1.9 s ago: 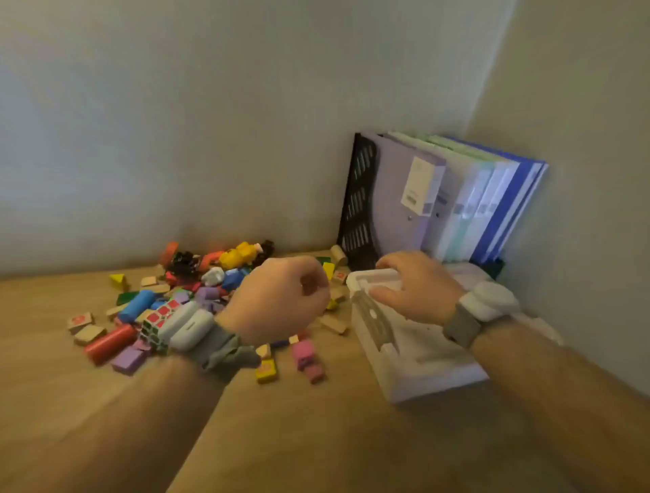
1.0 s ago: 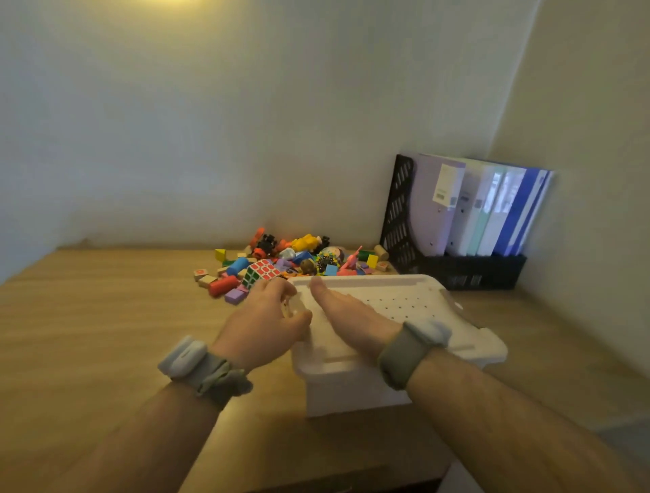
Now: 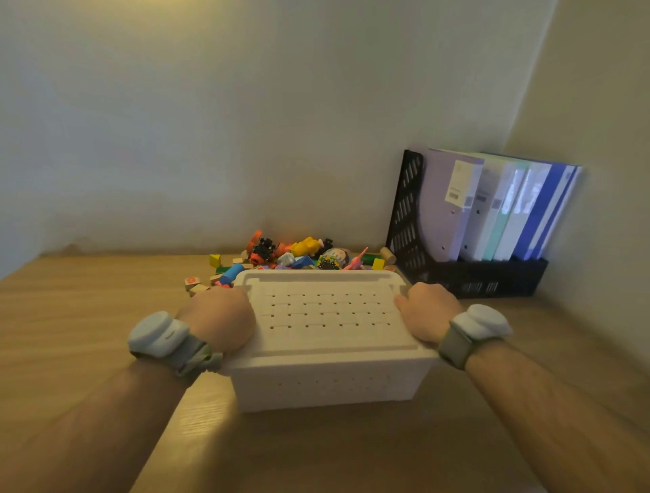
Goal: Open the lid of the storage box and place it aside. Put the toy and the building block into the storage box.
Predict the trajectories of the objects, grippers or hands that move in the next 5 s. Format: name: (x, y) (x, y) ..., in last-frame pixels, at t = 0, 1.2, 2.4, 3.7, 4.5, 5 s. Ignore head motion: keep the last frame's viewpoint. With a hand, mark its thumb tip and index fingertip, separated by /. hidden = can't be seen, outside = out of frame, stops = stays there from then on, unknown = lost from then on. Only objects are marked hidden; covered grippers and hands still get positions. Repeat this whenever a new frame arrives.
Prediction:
white storage box: (327, 351) (320, 334) (320, 334) (260, 347) (126, 334) (123, 327)
white perforated lid: (327, 314) (323, 297) (396, 192) (505, 351) (464, 339) (464, 339)
left hand: (240, 313)/(229, 301) (325, 324)/(326, 315) (419, 208)/(430, 213) (354, 390)/(345, 336) (134, 362)/(148, 334) (228, 296)/(233, 272)
right hand: (395, 293)/(407, 310) (436, 256)/(419, 279) (421, 282)/(432, 209) (420, 333)/(427, 343) (191, 332)/(195, 335) (276, 310)/(276, 317)

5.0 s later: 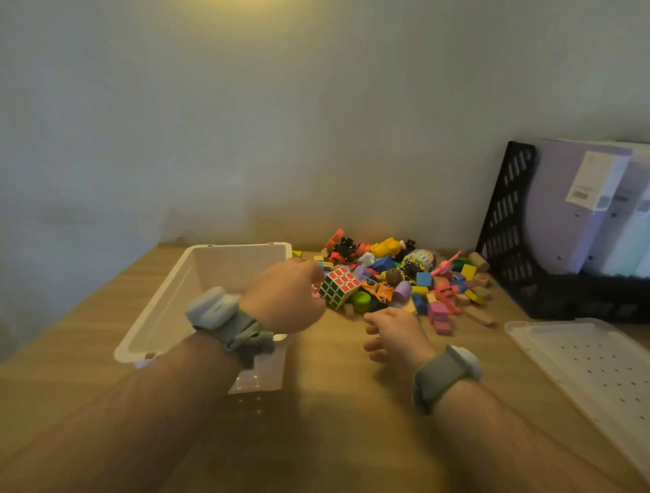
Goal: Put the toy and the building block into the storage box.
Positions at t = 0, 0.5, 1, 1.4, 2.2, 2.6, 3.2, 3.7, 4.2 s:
Rubik's cube: (339, 287) (321, 260) (302, 233) (253, 287) (269, 283) stops
red and black toy truck: (342, 246) (342, 246) (340, 241) (364, 225) (305, 231) (217, 264) (229, 287) stops
orange and black toy: (378, 295) (378, 295) (378, 295) (378, 295) (378, 295) (378, 295) hidden hidden (399, 318)
purple toy boat: (364, 273) (364, 273) (364, 273) (364, 273) (364, 273) (364, 273) (364, 273) (357, 295) (363, 307)
round green toy: (362, 301) (362, 301) (362, 301) (362, 301) (362, 301) (362, 301) (362, 301) (351, 319) (346, 326)
left hand: (320, 295)/(324, 272) (353, 299)/(355, 280) (303, 239)/(307, 224) (258, 294)/(269, 279) (318, 249)/(319, 197) (236, 280)/(240, 250) (270, 268)/(272, 245) (344, 309)/(357, 279) (359, 330)/(375, 299)
right hand: (362, 313)/(362, 320) (385, 272)/(387, 277) (332, 261)/(324, 250) (351, 239)/(358, 219) (294, 212)/(286, 210) (346, 229)/(337, 236) (345, 311)/(366, 275) (361, 325)/(358, 300) (395, 324)/(391, 300)

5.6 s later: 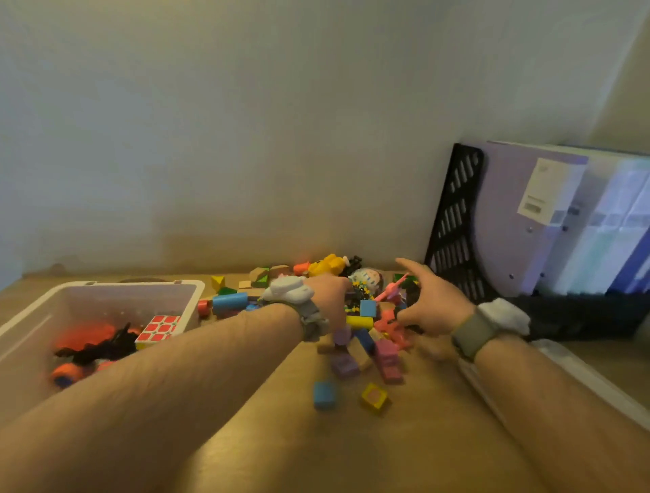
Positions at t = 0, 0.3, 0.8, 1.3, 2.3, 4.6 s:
orange and black toy: (409, 292) (418, 280) (491, 344) (479, 348) (91, 416) hidden
pink toy scissors: (392, 289) (396, 289) (469, 312) (454, 317) (54, 402) hidden
coral toy figure: (391, 327) (391, 327) hidden hidden (68, 437) hidden
left hand: (345, 318)/(348, 296) (380, 339)/(383, 308) unknown
right hand: (392, 321)/(394, 258) (398, 304)/(407, 282) (454, 339)/(489, 313) (443, 345)/(473, 318) (43, 430)/(68, 399) (332, 289)/(325, 277)

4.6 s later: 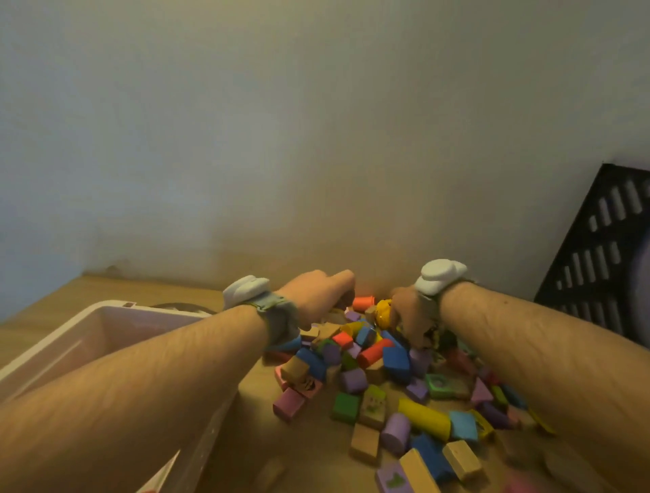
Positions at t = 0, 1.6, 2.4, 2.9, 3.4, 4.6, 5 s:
yellow animal toy: (386, 313) (134, 447) (134, 447) (134, 447) (134, 447) (134, 447) hidden
small white toy: hidden (238, 325) (26, 463) stops
handful of blue, red and purple blocks: hidden hidden hidden hidden (337, 442) (166, 356) (104, 405)
handful of green and blue blocks: hidden hidden (402, 331) (406, 379) (405, 385) (285, 361) (123, 441)
left hand: (342, 301)/(344, 295) (229, 339)/(234, 310) (393, 415)/(363, 333) unknown
right hand: (405, 340)/(394, 320) (203, 375)/(234, 339) (384, 344)/(406, 307) (405, 410)/(398, 334) (393, 413)/(389, 368) (268, 399)/(245, 367) (94, 472)/(90, 417)

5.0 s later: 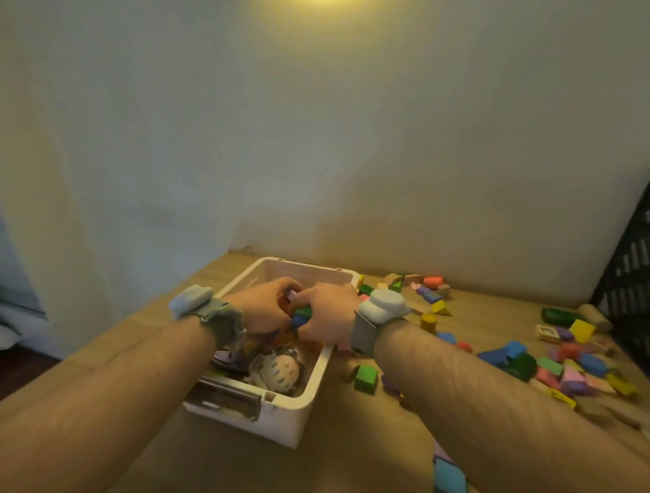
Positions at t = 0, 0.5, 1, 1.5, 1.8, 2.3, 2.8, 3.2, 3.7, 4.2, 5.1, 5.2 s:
handful of blue, red and purple blocks: (287, 301) (283, 313) (279, 325) (279, 325) (279, 325) (279, 325) (279, 325) (279, 325) (279, 325) (279, 325) hidden hidden
handful of green and blue blocks: (302, 316) (303, 329) (304, 342) stops
handful of plain wooden and purple blocks: hidden (479, 470) (498, 441) (454, 414) (457, 420) (453, 425) (463, 419) (472, 414) (484, 404) (495, 365) hidden hidden
handful of blue, pink and purple blocks: hidden hidden (532, 421) (505, 419) (495, 420) (487, 421) (504, 415) (517, 410) (525, 405) (542, 389) (300, 282) (296, 303)
left hand: (293, 327)/(304, 290) (414, 341)/(423, 289) (533, 491)/(515, 408) (473, 434)/(453, 395) (469, 432)/(448, 402) (475, 450)/(444, 409) (488, 430)/(486, 393) (485, 410)/(470, 394) (504, 409)/(487, 390) (513, 364)/(499, 348) (285, 302)/(276, 312) (286, 309)/(281, 310)
right hand: (292, 326)/(283, 305) (442, 344)/(444, 319) (507, 432)/(518, 370) (473, 451)/(491, 368) (468, 450)/(468, 377) (464, 433)/(471, 402) (482, 409)/(477, 398) (503, 409)/(507, 401) (512, 394)/(521, 382) (538, 357)/(537, 359) (293, 268)/(307, 269) (287, 285)/(292, 285)

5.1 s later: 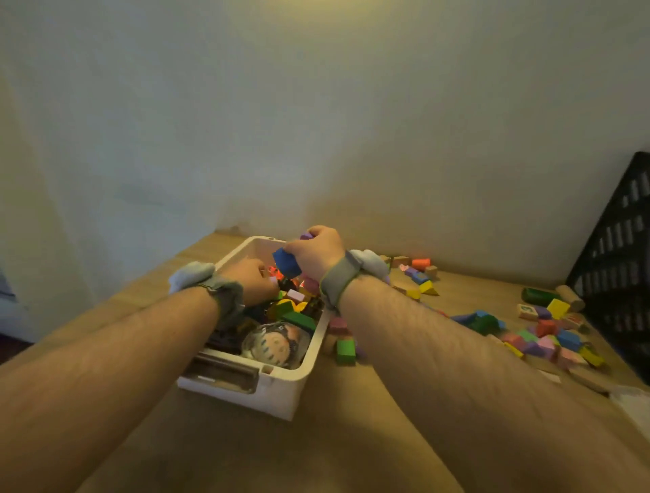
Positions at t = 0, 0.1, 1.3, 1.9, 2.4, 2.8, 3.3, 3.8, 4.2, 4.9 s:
handful of blue, pink and purple blocks: (291, 260) (287, 281) (300, 290) (300, 290) (300, 290) (300, 290) (300, 290) (300, 290) hidden hidden
long yellow cylinder block: (442, 357) (442, 357) (442, 357) (437, 356) (434, 340) (433, 339) (417, 324) (456, 322) (416, 235) (265, 268)
handful of pink and green blocks: hidden hidden (533, 340) (507, 371) (524, 374) (533, 366) (532, 367) (524, 360) (446, 269) (282, 258)
left hand: (276, 281)/(266, 290) (277, 287)/(272, 288) (459, 371)/(416, 312) (434, 364)/(423, 333) (429, 347)/(417, 325) (428, 345)/(420, 325) (424, 326)/(412, 323) (462, 324)/(450, 324) (429, 248)/(416, 259) (268, 277)/(264, 265)
right hand: (285, 245)/(299, 246) (278, 263)/(284, 263) (492, 333)/(516, 316) (469, 391)/(480, 347) (500, 366)/(506, 350) (532, 362)/(526, 344) (517, 376)/(519, 335) (507, 370)/(519, 339) (435, 283)/(438, 269) (265, 256)/(279, 262)

